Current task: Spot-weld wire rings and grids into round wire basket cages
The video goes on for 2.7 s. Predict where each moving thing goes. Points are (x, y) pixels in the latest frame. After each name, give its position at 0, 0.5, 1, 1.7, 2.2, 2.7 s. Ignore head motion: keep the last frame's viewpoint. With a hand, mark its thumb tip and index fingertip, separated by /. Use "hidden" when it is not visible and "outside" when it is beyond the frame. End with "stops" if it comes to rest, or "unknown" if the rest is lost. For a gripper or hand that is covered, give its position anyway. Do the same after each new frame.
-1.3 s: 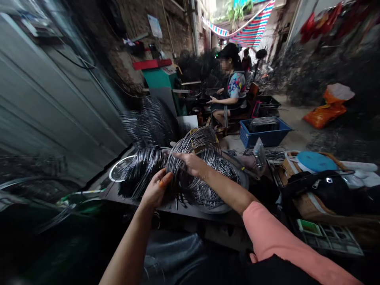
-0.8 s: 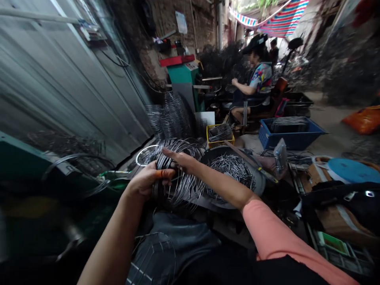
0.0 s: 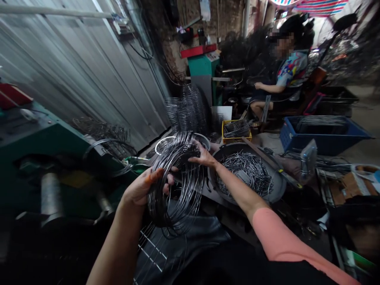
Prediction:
bundle of wire rings: (175, 184) (174, 192) (175, 193) (173, 182) (163, 190) (157, 193)
left hand: (163, 170)/(175, 169) (169, 162)/(174, 160) (153, 156)/(162, 172) (178, 185)/(173, 178) (158, 166)/(157, 163) (146, 179)/(144, 173)
right hand: (188, 159)/(189, 139) (179, 223)/(167, 205) (166, 180)/(162, 179) (164, 143)/(159, 153) (179, 233)/(161, 206) (186, 179)/(185, 174)

